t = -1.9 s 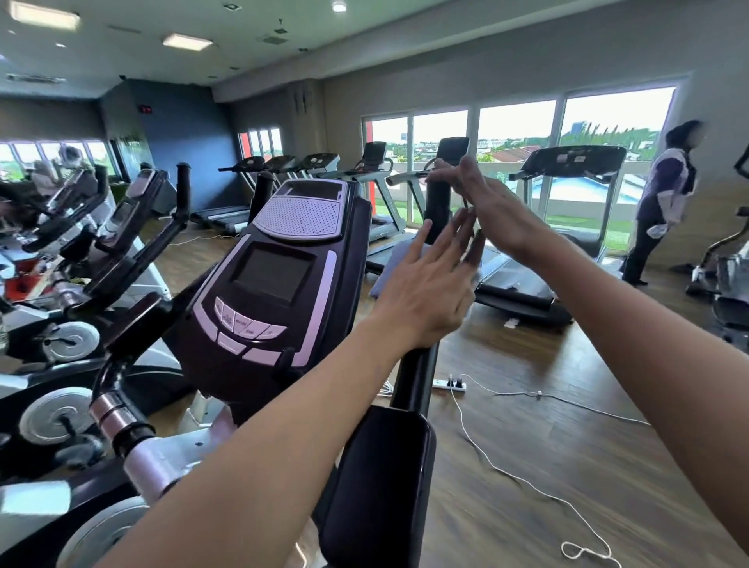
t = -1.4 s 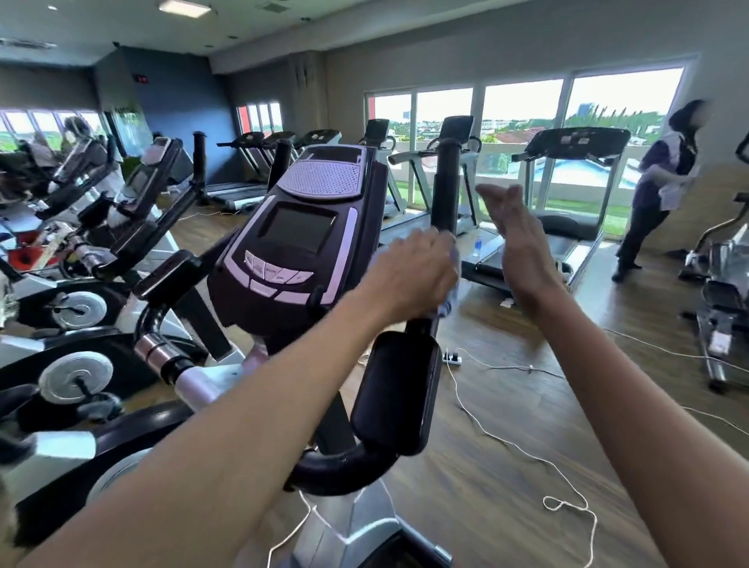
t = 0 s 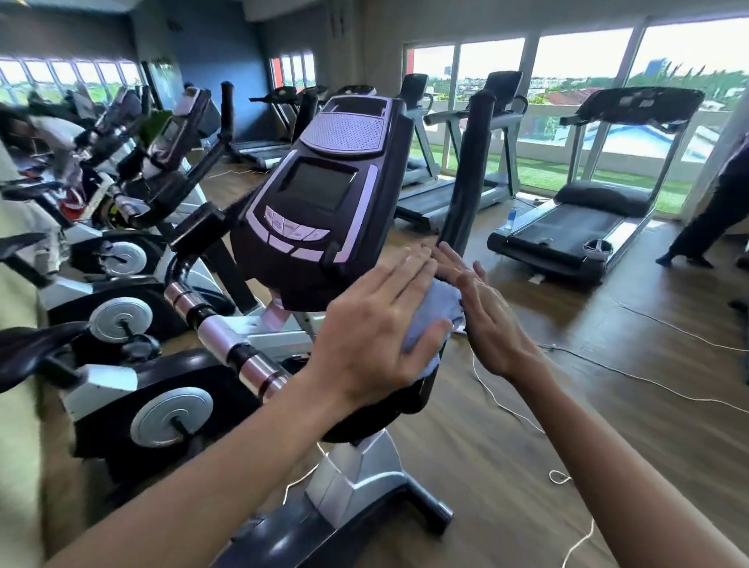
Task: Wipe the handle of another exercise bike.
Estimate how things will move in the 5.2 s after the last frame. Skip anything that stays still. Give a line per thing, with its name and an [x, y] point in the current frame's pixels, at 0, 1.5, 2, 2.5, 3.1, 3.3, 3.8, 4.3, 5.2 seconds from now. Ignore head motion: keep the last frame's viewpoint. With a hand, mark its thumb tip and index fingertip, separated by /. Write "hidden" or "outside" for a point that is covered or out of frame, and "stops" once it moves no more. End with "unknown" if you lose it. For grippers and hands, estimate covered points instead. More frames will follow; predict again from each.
light blue cleaning cloth: [431, 319] [432, 320] [432, 341] [434, 320] [433, 318] [438, 286] [437, 301] [436, 318] [442, 276]
left hand: [437, 307]/[423, 262] [446, 331]/[421, 299] [440, 351]/[408, 303] [437, 323]/[408, 278] [430, 321]/[404, 291] [439, 292]/[416, 264] [432, 319]/[411, 319] [446, 318]/[414, 296] [446, 278]/[422, 286]
right hand: [460, 268]/[420, 253] [476, 302]/[452, 235] [457, 297]/[447, 232] [453, 292]/[446, 233] [457, 297]/[447, 230] [457, 296]/[449, 229] [469, 302]/[446, 231] [461, 305]/[448, 235] [474, 299]/[450, 231]

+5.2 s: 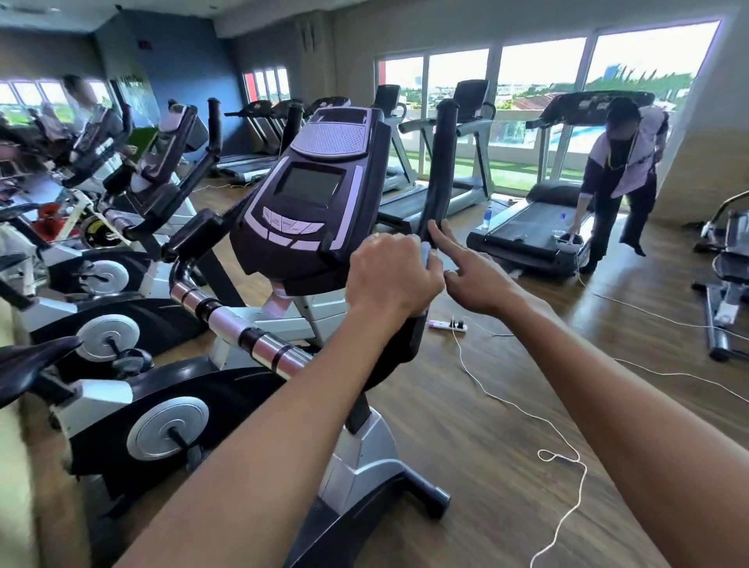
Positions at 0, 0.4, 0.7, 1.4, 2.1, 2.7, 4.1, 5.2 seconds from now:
light blue cleaning cloth: [424, 253] [414, 255] [406, 257] [389, 261] [423, 303] hidden [325, 374] [383, 303]
left hand: [427, 254]/[408, 263] [446, 318]/[429, 303] [442, 276]/[427, 246] [438, 284]/[429, 275] [426, 316]/[410, 301] [382, 327]/[373, 322] [369, 323]/[321, 353] [395, 244]/[384, 265]
right hand: [452, 274]/[428, 218] [465, 284]/[457, 247] [469, 277]/[465, 243] [460, 273]/[445, 239] [432, 254]/[408, 254] [396, 245]/[384, 249] [377, 314]/[393, 274] [410, 303]/[429, 257]

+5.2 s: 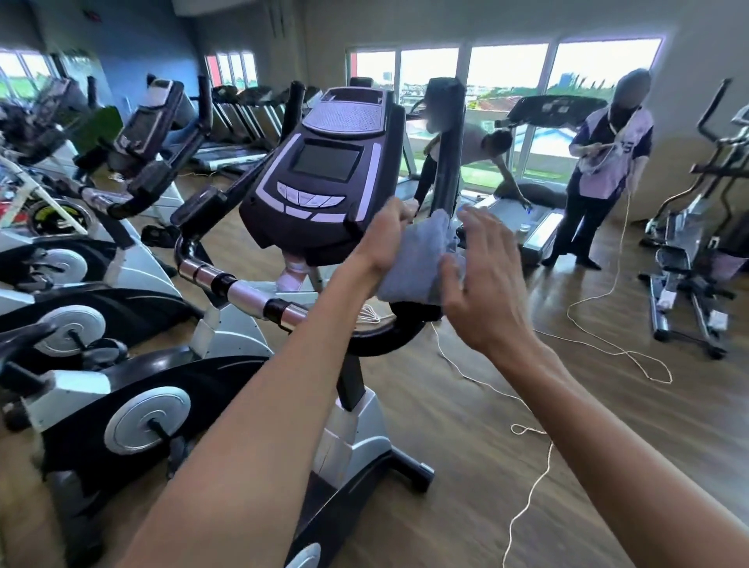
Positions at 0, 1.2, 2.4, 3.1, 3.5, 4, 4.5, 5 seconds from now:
light blue cleaning cloth: [419, 260] [393, 273] [397, 293] [383, 254] [394, 233] [481, 246] [460, 278] [417, 283]
left hand: [431, 207]/[420, 226] [368, 265]/[381, 305] [372, 335]/[357, 341] [366, 333]/[362, 298] [366, 329]/[361, 303] [389, 270]/[393, 249] [406, 251]/[419, 244] [397, 229]/[410, 241]
right hand: [448, 257]/[461, 219] [387, 290]/[388, 251] [396, 305]/[405, 266] [381, 264]/[395, 243] [384, 240]/[402, 229] [496, 238]/[484, 246] [473, 276]/[457, 289] [413, 288]/[428, 246]

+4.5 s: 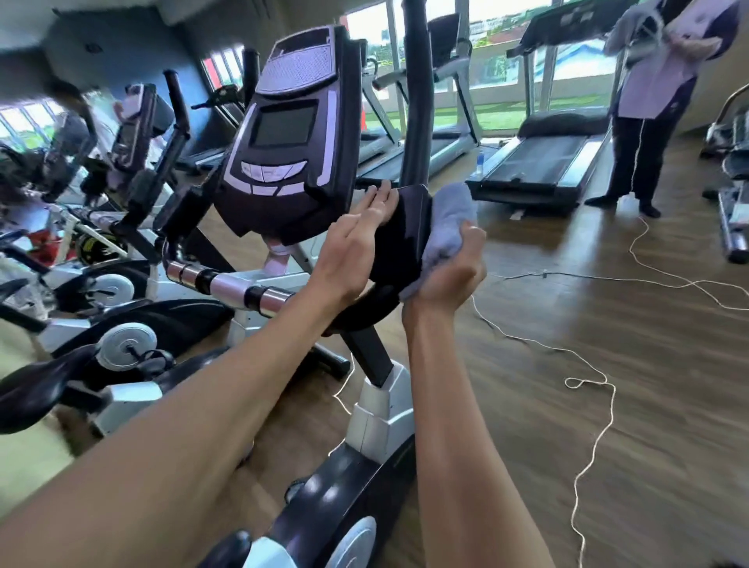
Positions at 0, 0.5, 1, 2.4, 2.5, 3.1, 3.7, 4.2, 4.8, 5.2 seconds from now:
light blue cleaning cloth: [446, 230] [388, 245] [366, 227] [279, 314] [262, 303] [226, 277] [277, 273] [253, 271] [244, 276] [248, 276]
left hand: [377, 209]/[396, 199] [357, 184]/[384, 197] [286, 223]/[324, 230] [173, 298]/[218, 298] [178, 299]/[215, 301] [209, 263]/[201, 264] [259, 268]/[264, 264] [253, 278]/[248, 259] [244, 266]/[245, 266] [247, 270]/[247, 265]
right hand: [461, 224]/[445, 243] [383, 251]/[395, 198] [359, 242]/[363, 215] [279, 335]/[299, 306] [258, 320]/[280, 298] [252, 294]/[235, 267] [265, 285]/[283, 271] [279, 278]/[290, 294] [264, 268]/[279, 288] [263, 276]/[279, 292]

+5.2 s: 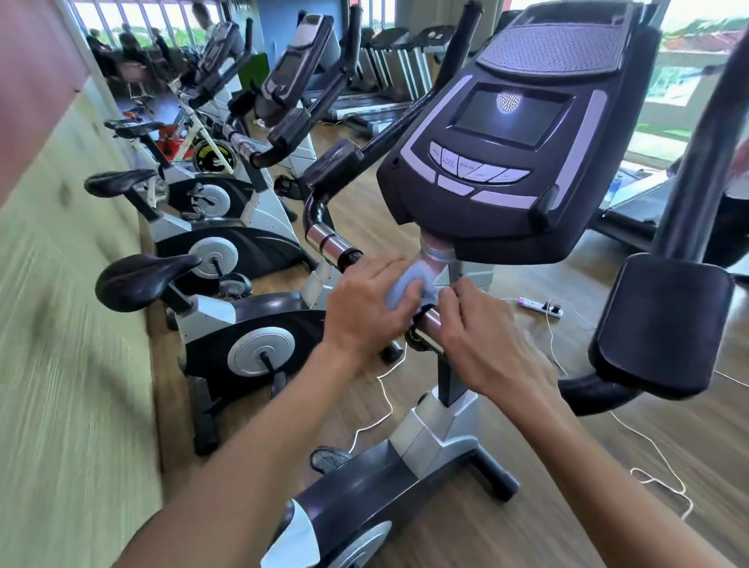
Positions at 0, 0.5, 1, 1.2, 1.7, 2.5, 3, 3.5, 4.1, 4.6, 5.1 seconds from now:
light blue cleaning cloth: [410, 282] [398, 287] [476, 310] [526, 380] [510, 334] [488, 334] [546, 357] [551, 371] [397, 284] [388, 274] [404, 273]
left hand: [415, 277]/[409, 266] [381, 250]/[386, 280] [469, 302]/[455, 302] [530, 370]/[514, 345] [490, 305]/[473, 315] [488, 309]/[470, 317] [548, 333]/[516, 349] [565, 356]/[530, 358] [411, 279]/[361, 279] [394, 276]/[369, 252] [401, 266]/[397, 262]
right hand: [438, 296]/[448, 318] [483, 270]/[467, 279] [574, 290]/[615, 242] [585, 296]/[607, 238] [606, 313]/[615, 262] [623, 318]/[611, 274] [643, 337]/[595, 284] [644, 353]/[600, 320] [454, 315]/[447, 298] [436, 305]/[445, 321] [433, 299]/[435, 329]

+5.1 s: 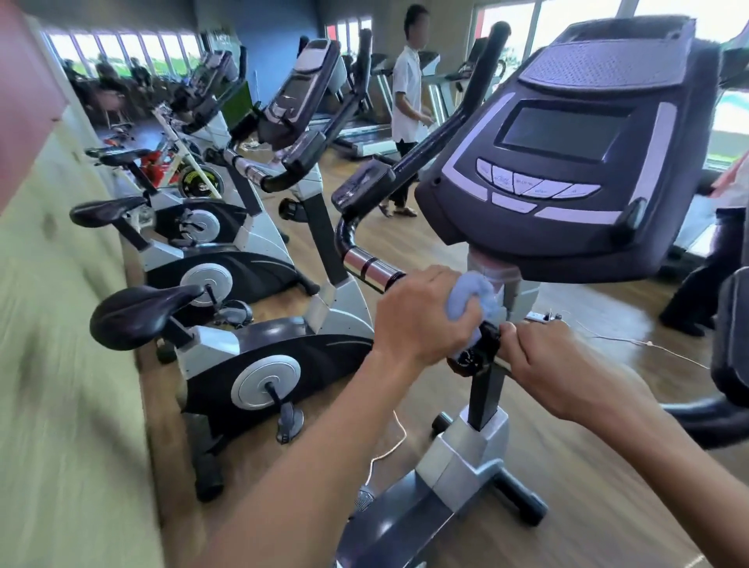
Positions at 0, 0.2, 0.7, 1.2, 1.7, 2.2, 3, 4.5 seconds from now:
light blue cleaning cloth: [473, 297] [457, 279] [414, 278] [479, 312] [482, 299] [499, 324] [584, 360] [712, 365]
left hand: [472, 291]/[460, 286] [461, 280]/[447, 285] [502, 279]/[474, 279] [485, 276]/[460, 281] [477, 273]/[458, 290] [467, 277]/[477, 309] [591, 314]/[538, 329] [649, 276]/[683, 348]
right hand: [505, 325]/[516, 358] [512, 323]/[520, 354] [537, 372]/[532, 350] [521, 317]/[521, 352] [511, 318]/[529, 351] outside [733, 311]/outside outside

